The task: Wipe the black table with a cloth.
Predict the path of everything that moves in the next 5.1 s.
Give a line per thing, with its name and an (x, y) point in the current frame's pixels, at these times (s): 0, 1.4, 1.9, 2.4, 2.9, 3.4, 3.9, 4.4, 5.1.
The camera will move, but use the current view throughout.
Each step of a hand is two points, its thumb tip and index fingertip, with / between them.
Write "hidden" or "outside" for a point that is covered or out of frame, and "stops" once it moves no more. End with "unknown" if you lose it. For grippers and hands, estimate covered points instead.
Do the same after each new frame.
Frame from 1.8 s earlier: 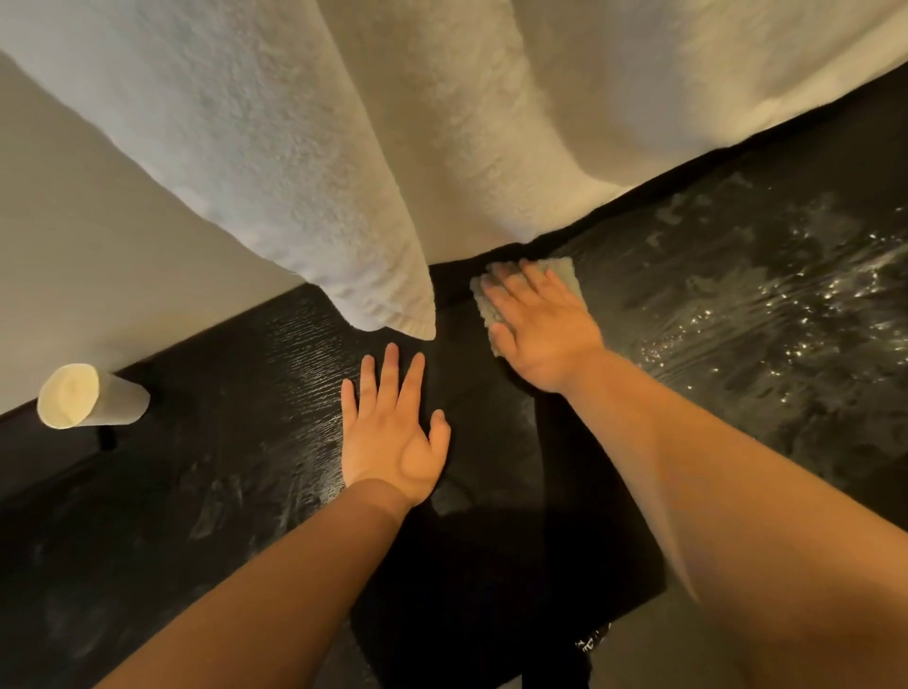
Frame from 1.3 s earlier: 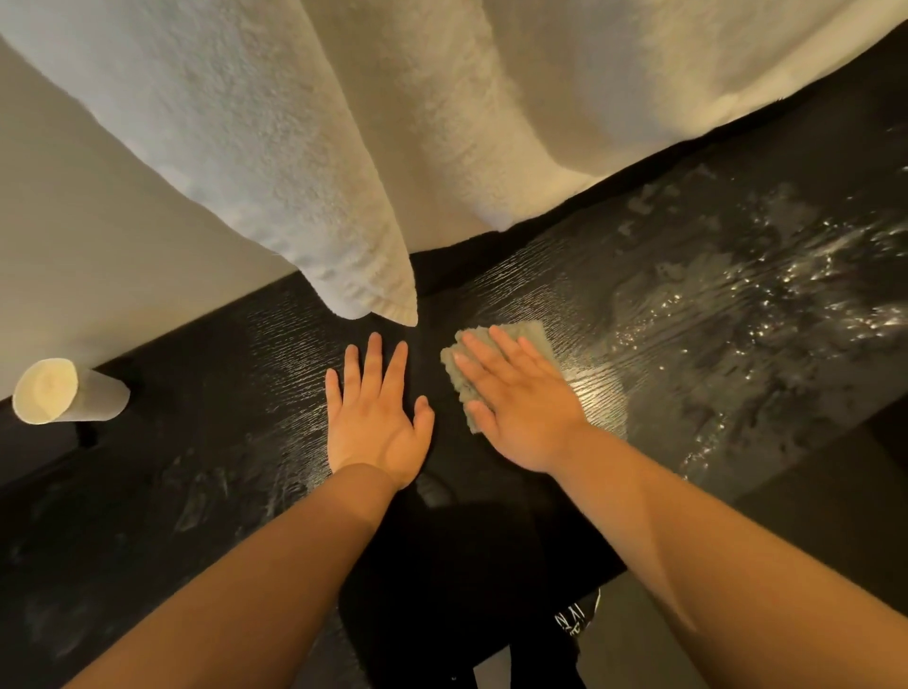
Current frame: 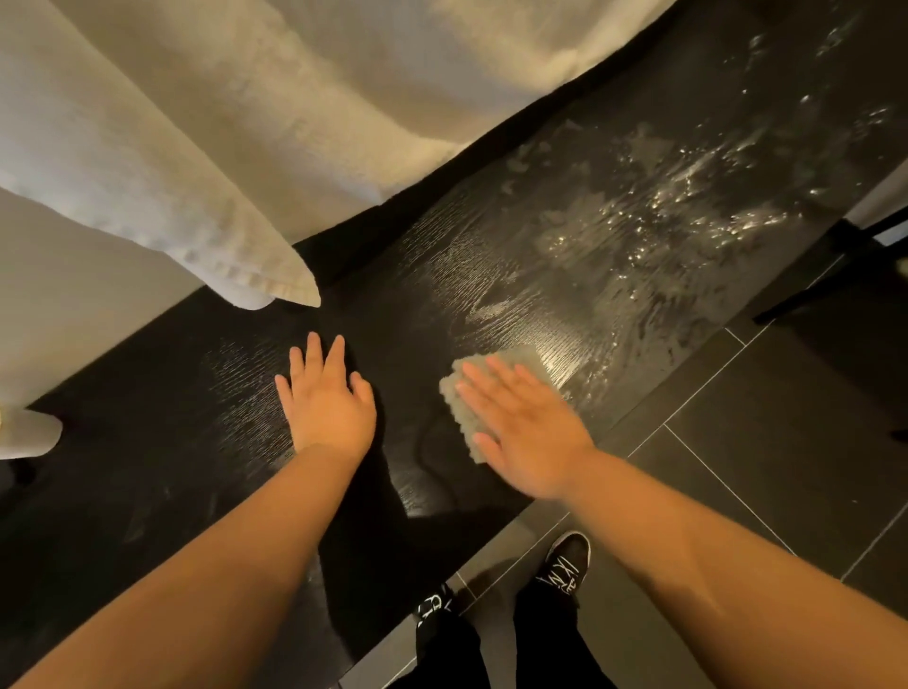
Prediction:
small gray-green cloth: (501, 399) (637, 367) (607, 370) (608, 343) (651, 306) (688, 255) (678, 242) (621, 241) (656, 208)
left hand: (354, 373)/(335, 338) (472, 391)/(446, 341) (500, 376)/(474, 330) (522, 335)/(492, 290) stops
right hand: (476, 429)/(465, 379) (592, 391)/(602, 345) (571, 407)/(564, 354) (587, 378)/(564, 333) (622, 329)/(607, 285) (646, 269)/(647, 229) (642, 254)/(636, 218) (596, 261)/(580, 226) (619, 222)/(614, 188)

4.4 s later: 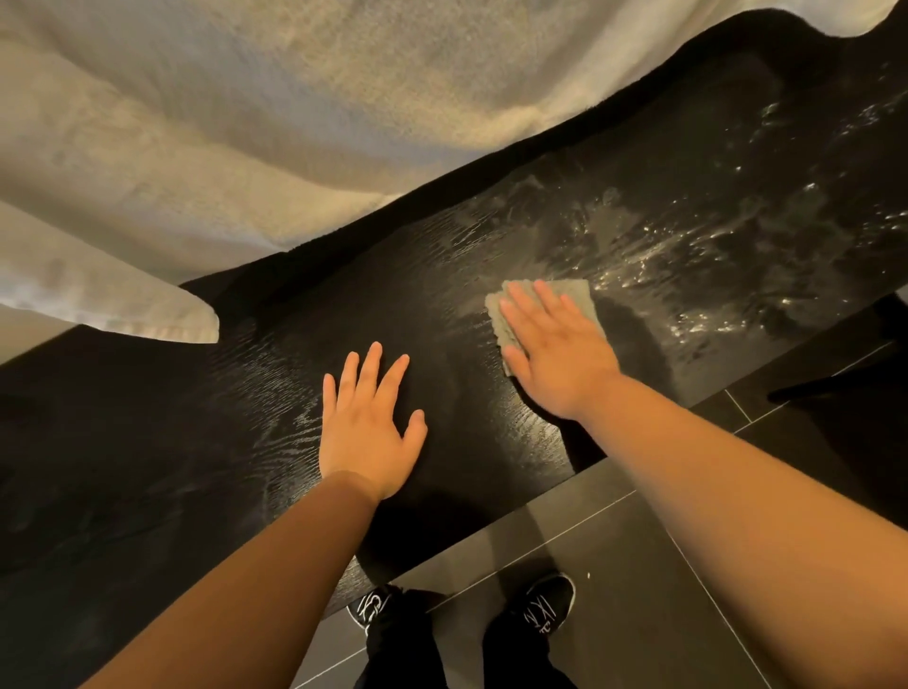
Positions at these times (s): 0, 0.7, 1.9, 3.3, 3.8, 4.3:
small gray-green cloth: (543, 325) (590, 295) (517, 282) (559, 208) (526, 201) (540, 257)
left hand: (417, 407)/(400, 354) (418, 407)/(397, 353) (419, 406)/(398, 352) (387, 311)/(366, 268) (387, 310)/(365, 265) (436, 287)/(424, 253)
right hand: (508, 344)/(509, 299) (544, 305)/(555, 263) (478, 295)/(482, 255) (520, 216)/(530, 181) (488, 217)/(495, 184) (507, 270)/(512, 232)

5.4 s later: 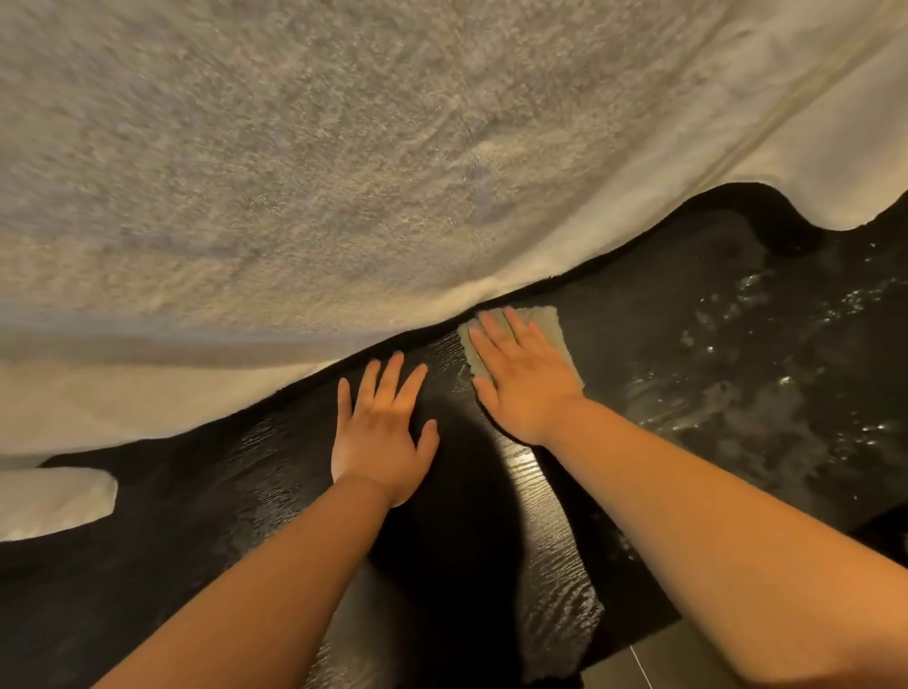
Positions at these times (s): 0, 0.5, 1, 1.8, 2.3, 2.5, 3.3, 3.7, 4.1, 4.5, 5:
small gray-green cloth: (518, 354) (535, 381) (605, 401) (557, 498) (604, 514) (695, 504) (664, 551) (767, 526) (740, 530) (746, 536) (848, 488)
left hand: (432, 417)/(419, 362) (432, 419)/(418, 363) (430, 416)/(418, 363) (431, 418)/(419, 366) (536, 486)/(531, 423) (534, 483)/(530, 421) (534, 484)/(532, 421) (531, 484)/(519, 426) (619, 520)/(588, 456) stops
right hand: (477, 373)/(478, 325) (485, 391)/(503, 338) (557, 403)/(576, 357) (515, 515)/(521, 460) (555, 538)/(566, 479) (638, 508)/(656, 453) (613, 549)/(625, 496) (718, 525)/(729, 469) (695, 561)/(683, 496) (704, 563)/(684, 501) (793, 492)/(786, 442)

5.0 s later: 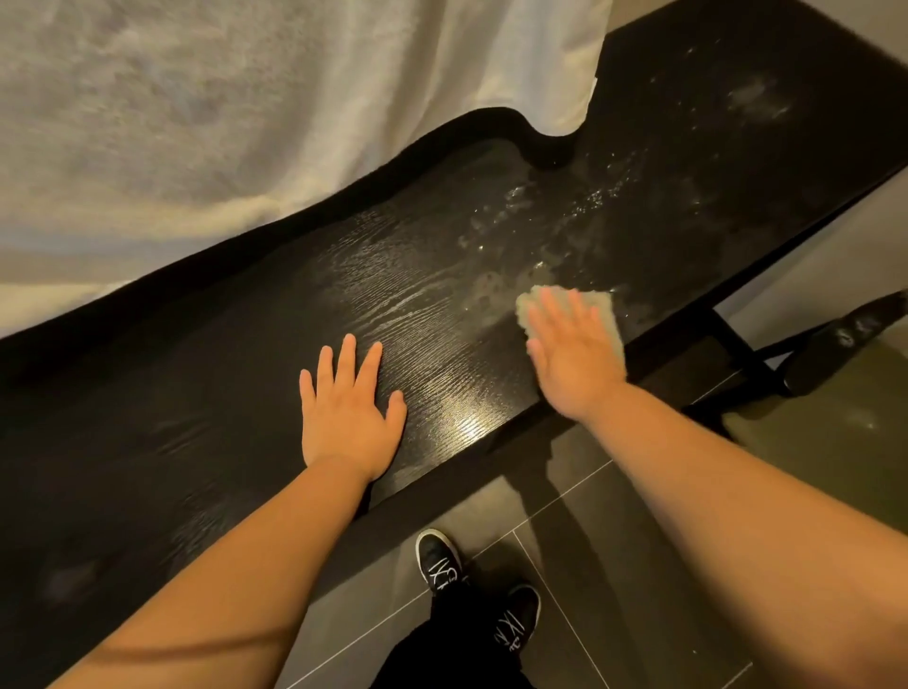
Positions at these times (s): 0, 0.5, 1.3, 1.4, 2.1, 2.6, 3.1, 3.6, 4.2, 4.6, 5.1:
small gray-green cloth: (570, 334) (575, 313) (502, 324) (463, 347) (486, 335) (559, 325) (662, 262) (664, 255) (645, 242) (561, 279) (565, 264)
left hand: (396, 387)/(373, 341) (395, 387)/(372, 343) (395, 388)/(371, 343) (395, 389)/(372, 344) (406, 364)/(377, 332) (479, 335)/(444, 298) (511, 325)/(474, 289) stops
right hand: (531, 344)/(528, 308) (537, 321)/(539, 285) (455, 347)/(454, 307) (423, 385)/(415, 341) (462, 365)/(442, 329) (528, 354)/(514, 317) (617, 281)/(608, 244) (647, 271)/(627, 243) (625, 260)/(608, 230) (545, 306)/(517, 273) (541, 296)/(516, 261)

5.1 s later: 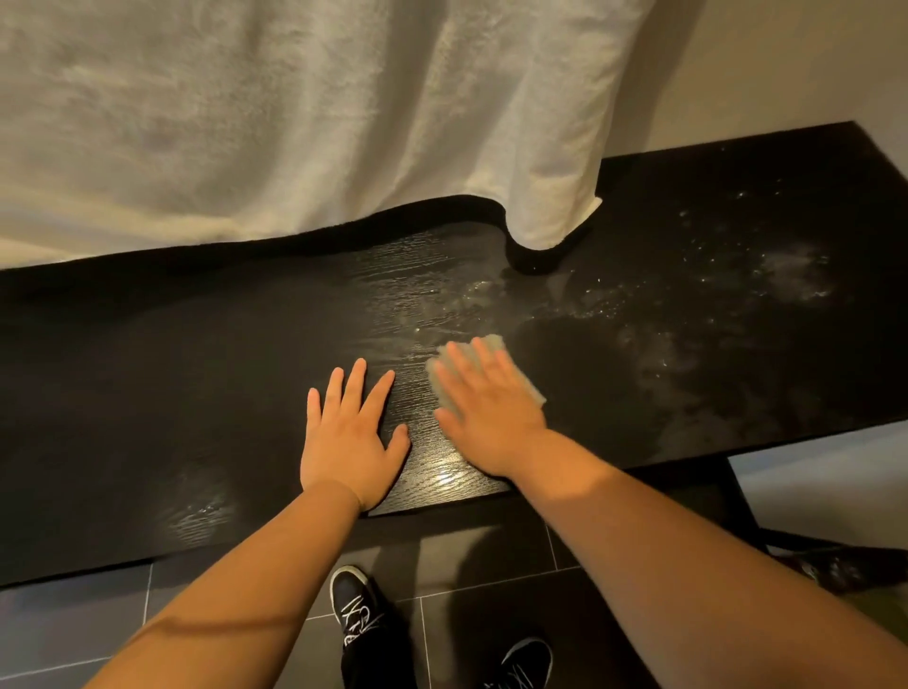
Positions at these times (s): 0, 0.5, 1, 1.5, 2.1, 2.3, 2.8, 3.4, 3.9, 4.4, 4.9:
small gray-green cloth: (482, 381) (530, 340) (510, 301) (510, 297) (463, 326) (431, 283) (558, 290) (570, 310) (636, 322) (553, 346) (570, 365)
left hand: (403, 420)/(385, 369) (394, 409)/(363, 363) (381, 402)/(349, 362) (383, 401)/(351, 359) (385, 330)/(357, 293) (383, 318)/(360, 277) (383, 318)/(361, 279) (384, 317)/(360, 279) (380, 318)/(362, 281) (379, 321)/(363, 283) (389, 330)/(368, 296)
right hand: (439, 406)/(439, 358) (485, 346)/(493, 305) (476, 306)/(480, 270) (475, 305)/(476, 267) (433, 351)/(431, 307) (400, 297)/(401, 261) (528, 274)/(547, 256) (529, 309)/(541, 282) (605, 316)/(619, 286) (519, 368)/(519, 324) (532, 389)/(528, 339)

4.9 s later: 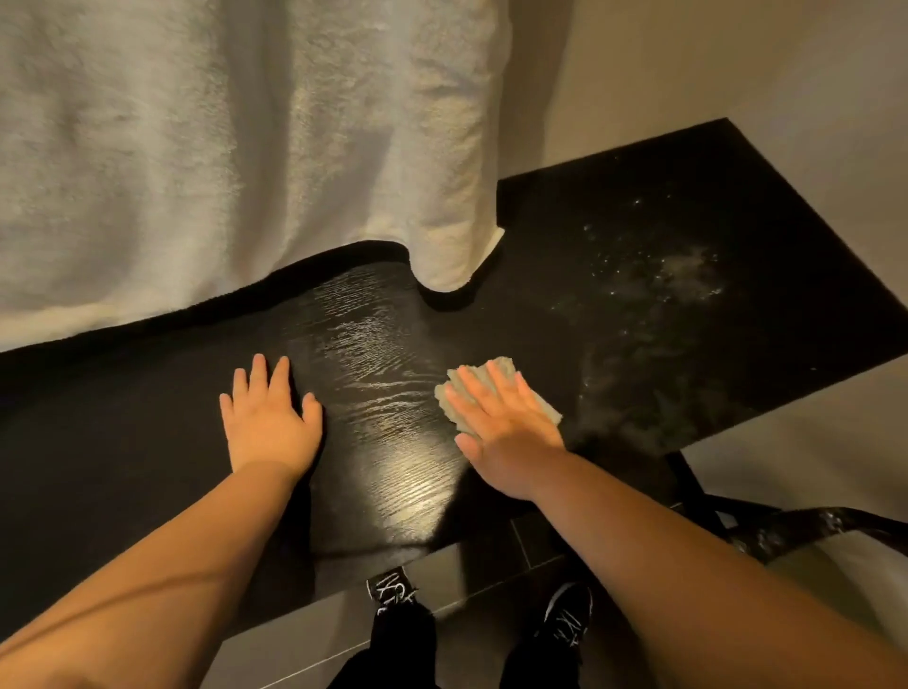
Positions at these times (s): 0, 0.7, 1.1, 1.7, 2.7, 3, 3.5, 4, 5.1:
small gray-green cloth: (495, 402) (573, 415) (653, 373) (658, 391) (605, 392) (673, 341) (652, 323) (581, 352) (563, 340)
left hand: (307, 394)/(280, 360) (509, 423)/(478, 377) (509, 419)/(478, 373) (503, 416)/(477, 374) (517, 388)/(485, 350) stops
right hand: (462, 433)/(451, 382) (545, 442)/(530, 395) (626, 384)/(624, 344) (636, 411)/(629, 368) (592, 428)/(574, 376) (647, 362)/(650, 321) (629, 342)/(629, 301) (566, 377)/(545, 336) (539, 361)/(522, 322)

